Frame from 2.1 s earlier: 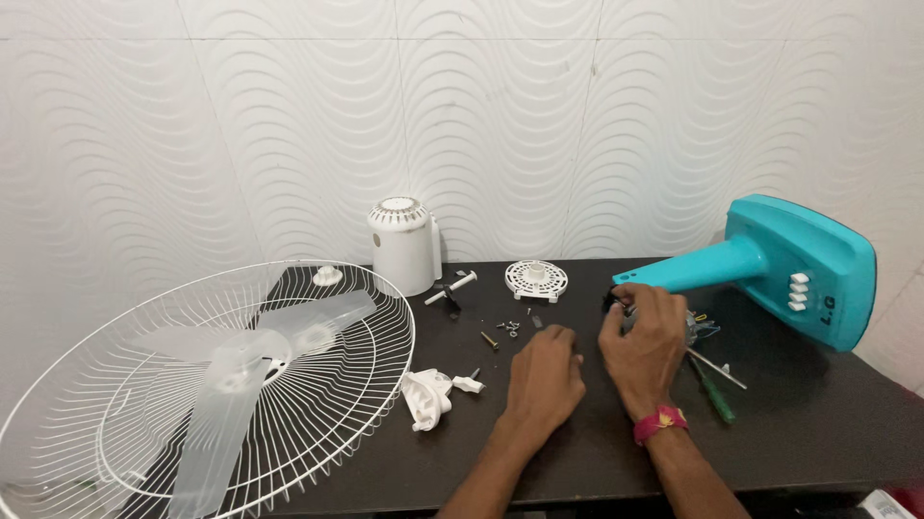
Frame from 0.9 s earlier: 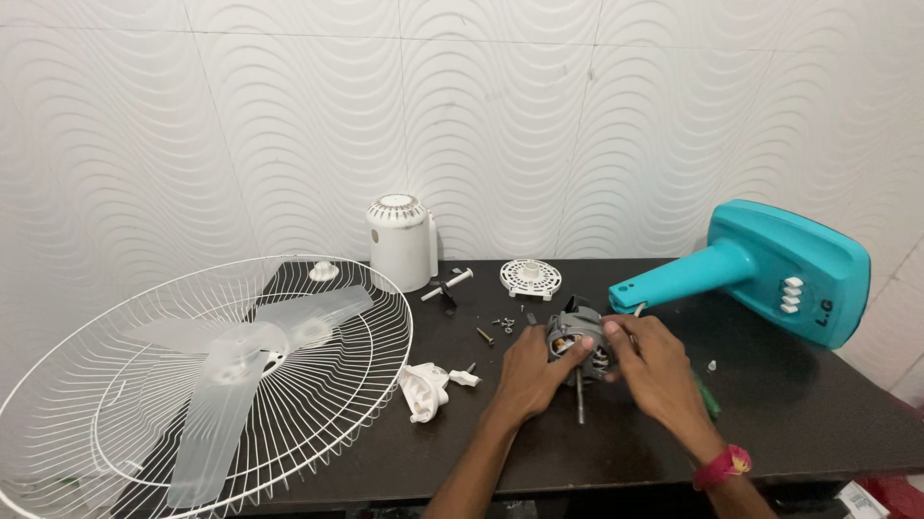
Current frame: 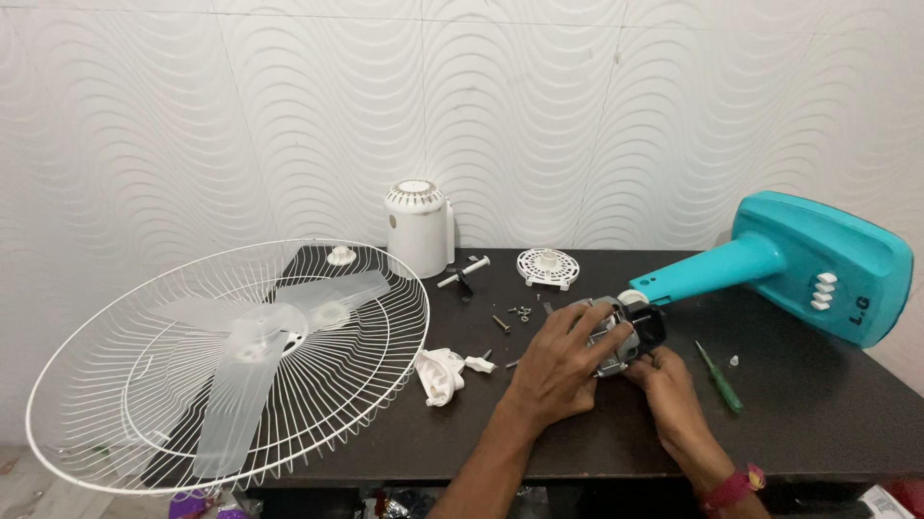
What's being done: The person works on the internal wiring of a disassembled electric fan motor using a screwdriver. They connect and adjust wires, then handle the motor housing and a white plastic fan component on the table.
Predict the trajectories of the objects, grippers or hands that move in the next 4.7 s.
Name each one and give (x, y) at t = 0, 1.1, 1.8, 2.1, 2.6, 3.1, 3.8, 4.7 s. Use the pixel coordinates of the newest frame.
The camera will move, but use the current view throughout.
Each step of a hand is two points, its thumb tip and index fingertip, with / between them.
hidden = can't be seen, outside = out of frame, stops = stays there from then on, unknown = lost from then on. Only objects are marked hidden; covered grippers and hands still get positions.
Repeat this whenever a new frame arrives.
white oscillation rod with black gearbox cover: (462, 274) (462, 274) (473, 272) (472, 271) (602, 281) (644, 345) (657, 355) (657, 370)
left hand: (588, 371)/(627, 324) (599, 395)/(646, 328) (477, 279)/(455, 274) (474, 285)/(454, 267) (578, 282)/(584, 265) (618, 339)/(609, 324) (620, 346)/(614, 334) (639, 376)/(618, 318)
right hand: (628, 363)/(618, 351) (655, 365)/(653, 332) (646, 360)/(667, 328) (650, 359)/(667, 328) (666, 342)/(674, 325) (656, 346)/(651, 333) (667, 357)/(659, 339) (672, 377)/(663, 362)

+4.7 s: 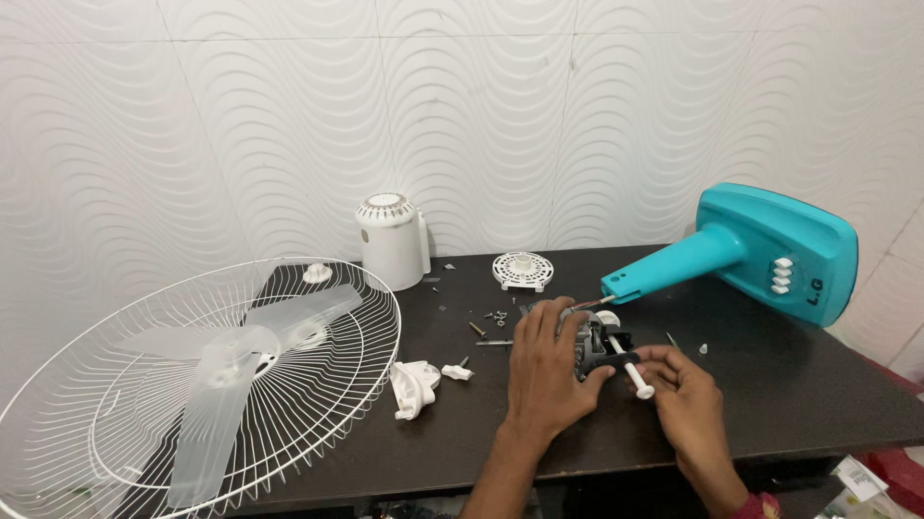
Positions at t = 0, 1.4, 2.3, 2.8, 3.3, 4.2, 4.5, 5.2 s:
white oscillation rod with black gearbox cover: (628, 365) (705, 357) (623, 382) (639, 372) (632, 374) (623, 369) (623, 364) (618, 355)
left hand: (609, 372)/(584, 317) (592, 346)/(578, 315) (608, 372)/(603, 356) (593, 341)/(580, 329) (582, 335)/(568, 306) (587, 339)/(572, 309) (590, 345)/(572, 305) (594, 371)/(574, 309)
right hand: (643, 370)/(634, 356) (708, 362)/(696, 338) (648, 390)/(642, 347) (655, 363)/(647, 351) (647, 360)/(638, 350) (631, 344)/(624, 341) (632, 337)/(624, 336) (628, 330)/(632, 318)

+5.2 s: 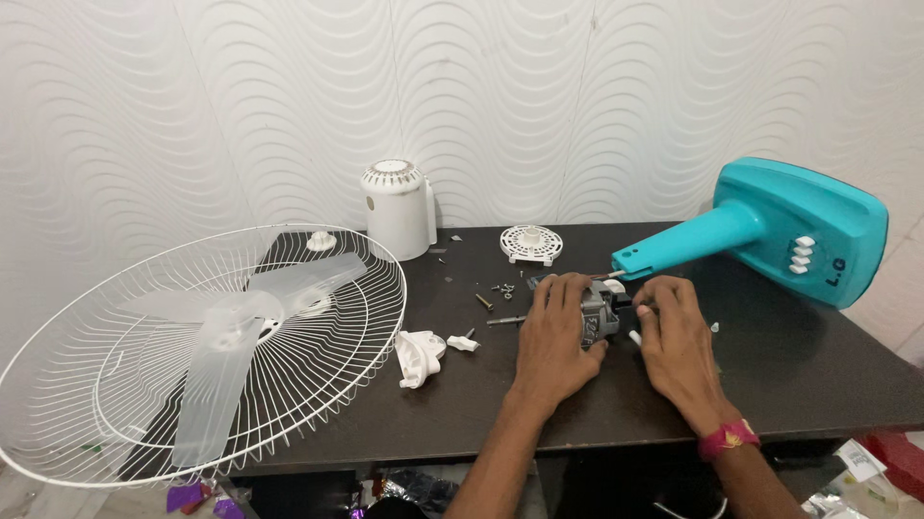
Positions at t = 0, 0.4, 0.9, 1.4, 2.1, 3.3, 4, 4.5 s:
left hand: (604, 347)/(588, 283) (603, 346)/(587, 282) (601, 346)/(585, 282) (604, 345)/(586, 280) (618, 327)/(593, 274) (612, 318)/(603, 291) (625, 315)/(609, 289) (502, 245)/(501, 240)
right hand: (641, 307)/(646, 294) (633, 310)/(643, 300) (638, 331)/(630, 296) (642, 327)/(643, 298) (638, 328)/(634, 301) (634, 334)/(634, 302) (643, 335)/(636, 303) (643, 336)/(637, 307)

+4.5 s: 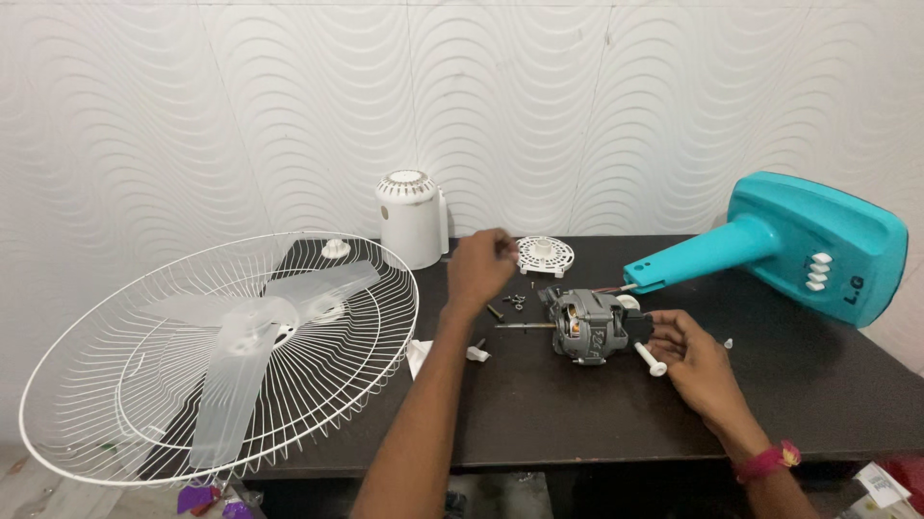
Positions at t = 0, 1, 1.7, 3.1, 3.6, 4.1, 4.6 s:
left hand: (515, 256)/(513, 252) (500, 286)/(500, 284) (509, 290)/(511, 289) (511, 285)/(516, 282) (484, 282)/(488, 277) (464, 277)/(471, 275) (467, 288)/(477, 266)

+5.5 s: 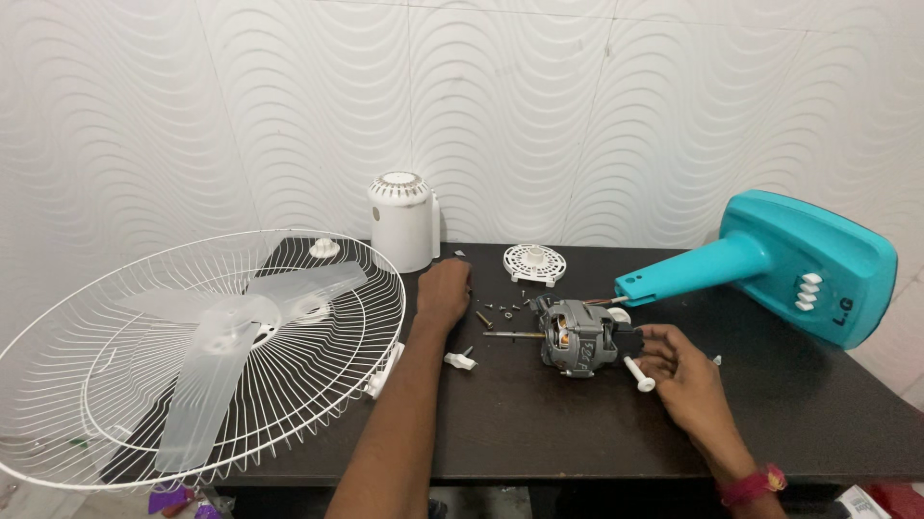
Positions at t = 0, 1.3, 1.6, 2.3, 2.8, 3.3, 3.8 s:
small metal screw: hidden (591, 300) (637, 341) hidden hidden (641, 335) (639, 335)
left hand: (464, 283)/(467, 283) (586, 299)/(583, 292) (642, 345)/(637, 338) (638, 349)/(628, 345) (639, 339)/(627, 334) (641, 335)/(623, 322) (620, 338)/(612, 302)
right hand: (645, 364)/(642, 332) (644, 364)/(640, 332) (642, 362)/(637, 333) (654, 350)/(651, 328) (644, 351)/(647, 332) (642, 345)/(647, 330) (642, 341)/(646, 334)

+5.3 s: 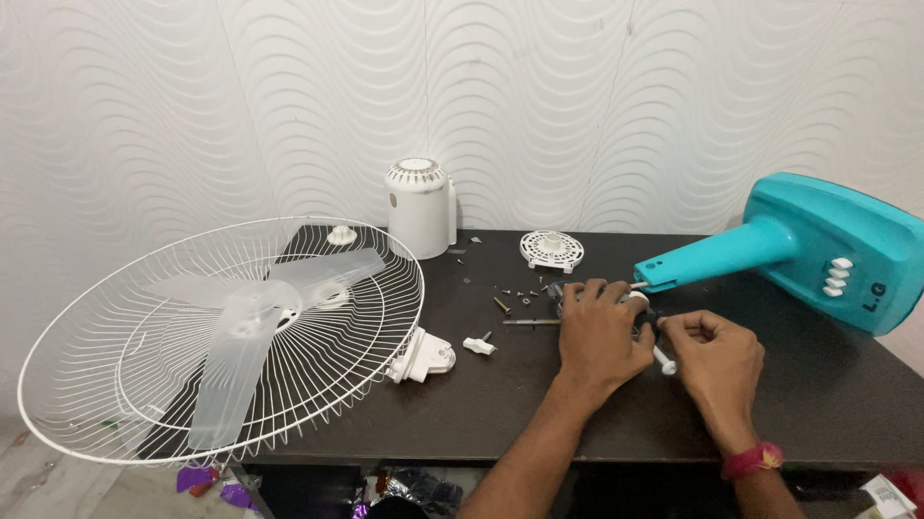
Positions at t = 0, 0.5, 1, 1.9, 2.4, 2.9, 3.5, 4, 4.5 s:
small metal screw: hidden hidden hidden hidden hidden hidden (569, 211) (684, 307) (668, 317)
right hand: (669, 319)/(669, 323) (663, 322)/(671, 319) (662, 320)/(672, 320) (684, 303)/(688, 289) (511, 282)/(504, 282) (521, 282)/(522, 277) (574, 215)/(579, 210) (693, 312)/(693, 301) (676, 325)/(680, 316)

